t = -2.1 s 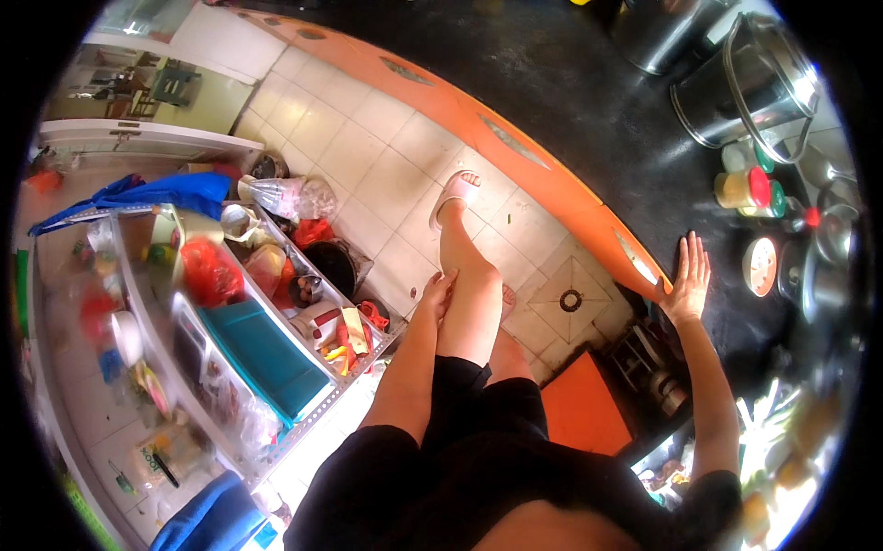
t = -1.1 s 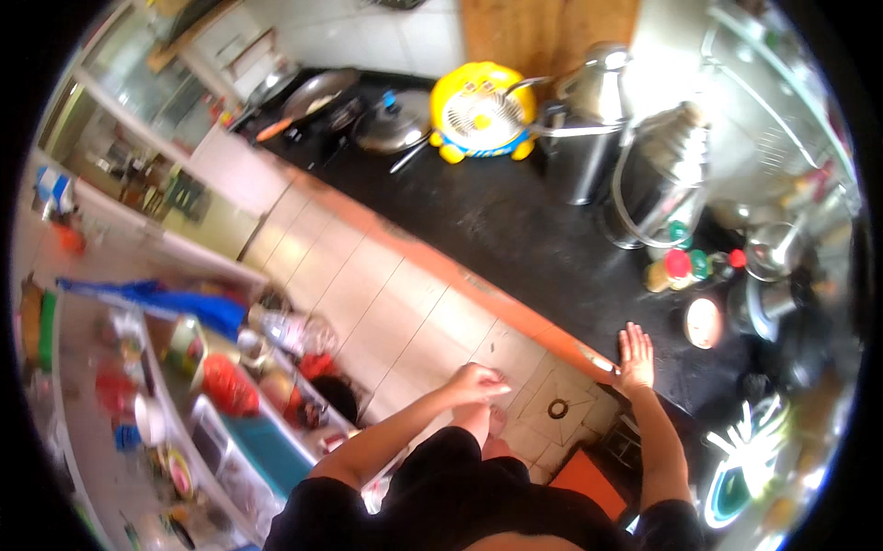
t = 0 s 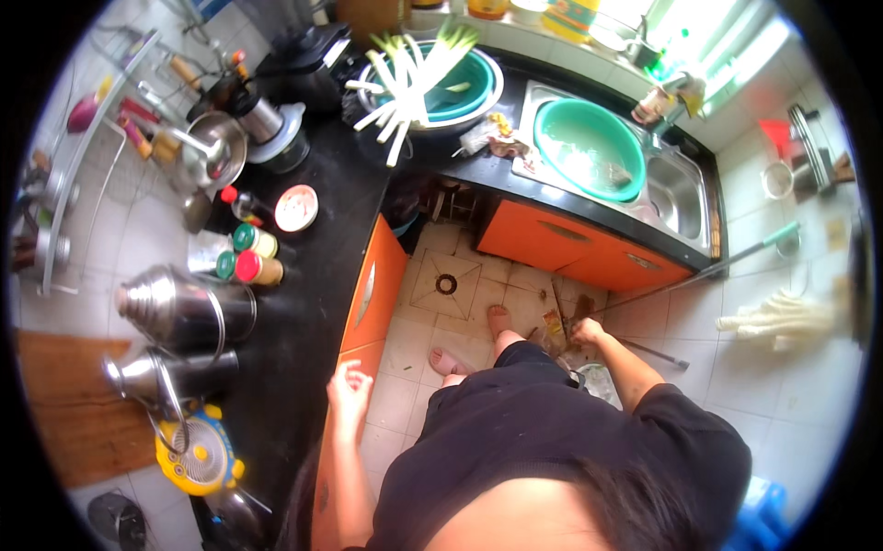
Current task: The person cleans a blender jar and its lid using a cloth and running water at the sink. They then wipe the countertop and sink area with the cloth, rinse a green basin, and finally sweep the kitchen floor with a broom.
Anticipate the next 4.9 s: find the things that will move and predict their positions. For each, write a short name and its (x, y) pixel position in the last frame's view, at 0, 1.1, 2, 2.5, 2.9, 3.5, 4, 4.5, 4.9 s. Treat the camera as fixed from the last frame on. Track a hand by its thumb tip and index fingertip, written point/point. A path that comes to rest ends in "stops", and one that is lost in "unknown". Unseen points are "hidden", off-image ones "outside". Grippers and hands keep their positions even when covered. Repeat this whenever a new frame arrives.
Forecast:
green plastic basin: (589, 149) (589, 149) (589, 149) (589, 149) (589, 149) (589, 149) (582, 158) (582, 142) (577, 114)
grey dishcloth: (617, 178) (617, 178) hidden hidden (589, 184) (653, 199) (655, 221) stops
left hand: (369, 378)/(360, 362) (480, 282)/(481, 274) (478, 225)/(480, 222) (515, 211)/(515, 207) (518, 157)/(519, 150) (535, 143)/(535, 127) (525, 134)/(515, 124) (558, 96)/(557, 93) (589, 81)/(588, 73)
right hand: (578, 341)/(579, 336) (570, 230)/(565, 219) (604, 181)/(605, 171) (576, 175)/(582, 176) (586, 172)/(585, 166) (661, 172)/(656, 183) (621, 202)/(629, 203) (595, 196)/(595, 198) (564, 172)/(562, 170)

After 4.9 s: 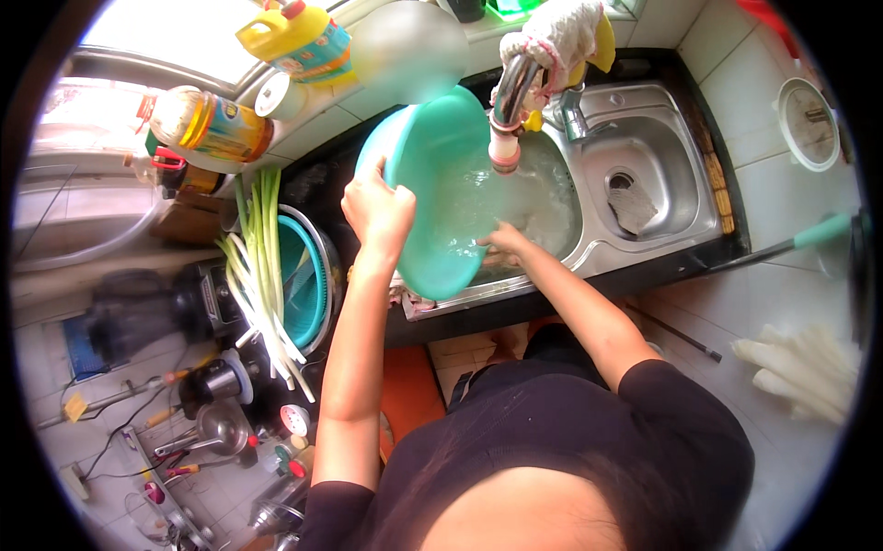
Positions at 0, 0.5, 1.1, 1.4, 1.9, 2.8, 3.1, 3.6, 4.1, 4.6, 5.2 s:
green plastic basin: (433, 193) (379, 155) (490, 207) (427, 349) stops
floor squeegee with mint-green grip: (752, 256) (752, 256) (752, 253) (738, 254) (700, 293) (476, 381) (467, 457) (491, 527) (495, 533) (474, 451) (494, 415)
left hand: (392, 187)/(387, 166) (373, 200)/(372, 163) (418, 230)/(404, 225) (406, 313)/(390, 293) (425, 458)/(418, 447) (484, 457)/(484, 454) (464, 416)/(483, 405) (490, 476)/(492, 477) (498, 494)/(511, 492) (472, 386)/(481, 376) (487, 352)/(490, 343)
right hand: (477, 242)/(479, 225) (483, 259)/(491, 224) (688, 261)/(695, 259) (710, 256)/(716, 252) (699, 299)/(703, 294) (567, 336)/(528, 336) (470, 382)/(450, 391) (461, 505)/(460, 492) (482, 523)/(483, 512) (444, 433)/(445, 405) (442, 368)/(435, 359)

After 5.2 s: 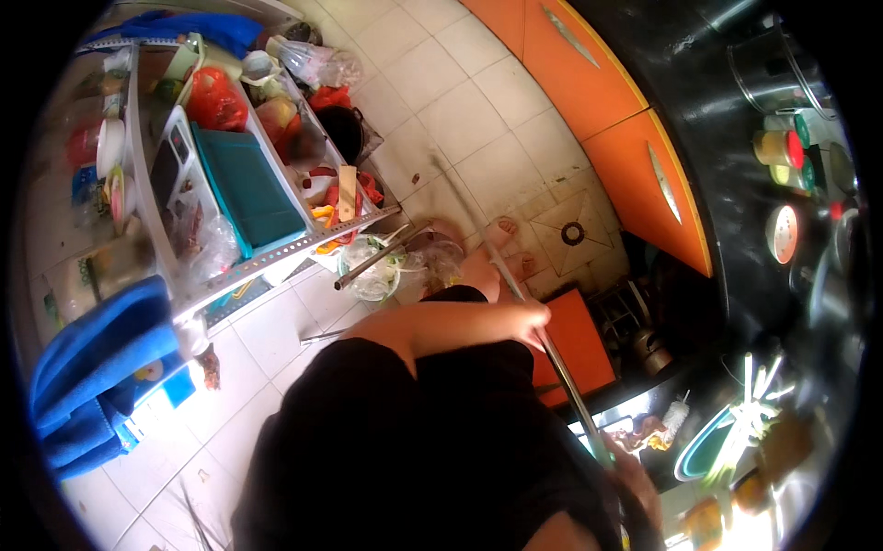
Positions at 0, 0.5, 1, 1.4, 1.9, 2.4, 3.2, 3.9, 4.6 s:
floor squeegee with mint-green grip: (531, 320) (580, 288) (529, 246) (565, 348) (648, 416) (797, 426) (637, 316) (573, 341) (610, 277)
small yellow wrapper: (460, 299) (460, 299) (460, 299) (460, 299) (460, 299) (460, 299) (460, 299) (460, 299) (529, 270)
left hand: (552, 322)/(550, 324) (605, 306)/(587, 299) (532, 221)/(526, 228) (555, 381)/(546, 383) (628, 424)/(658, 436) unknown
right hand: (593, 460)/(604, 422) (648, 479)/(656, 432) (572, 391)/(576, 353) (548, 534)/(536, 510) (663, 532)/(655, 498) (646, 285)/(624, 245) (598, 277)/(601, 248) (528, 312)/(530, 307) (565, 270)/(564, 264)

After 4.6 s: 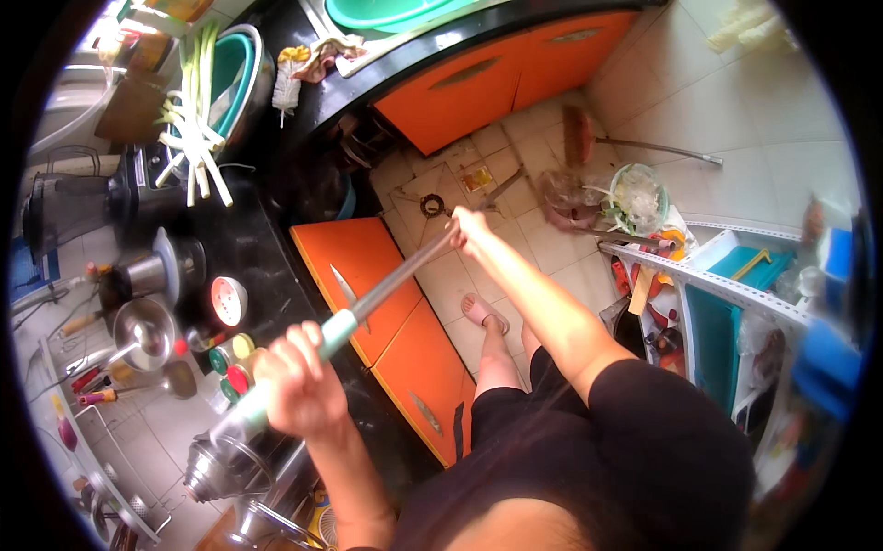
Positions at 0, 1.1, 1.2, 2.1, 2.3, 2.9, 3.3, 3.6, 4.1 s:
floor squeegee with mint-green grip: (411, 266) (424, 379) (432, 400) (398, 397) (401, 391) (430, 326) (446, 298) (459, 267) (426, 248)
long-handled pink dustpan: (568, 200) (568, 200) (568, 200) (568, 200) (568, 200) (567, 200) (489, 162) (474, 156) (474, 156)
small yellow wrapper: (477, 179) (440, 239) (447, 259) (453, 266) stops
left hand: (277, 376)/(274, 397) (372, 537)/(382, 550) outside outside outside (292, 504)/(315, 518) (287, 490)/(314, 509) (278, 483)/(306, 482) (221, 435)/(225, 427)
right hand: (448, 219)/(449, 225) (437, 362)/(442, 360) (437, 379)/(445, 384) (392, 365)/(399, 373) (411, 346)/(416, 354) (582, 227)/(582, 227) (492, 211)/(503, 217) (488, 195)/(494, 167) (714, 179)/(716, 179)

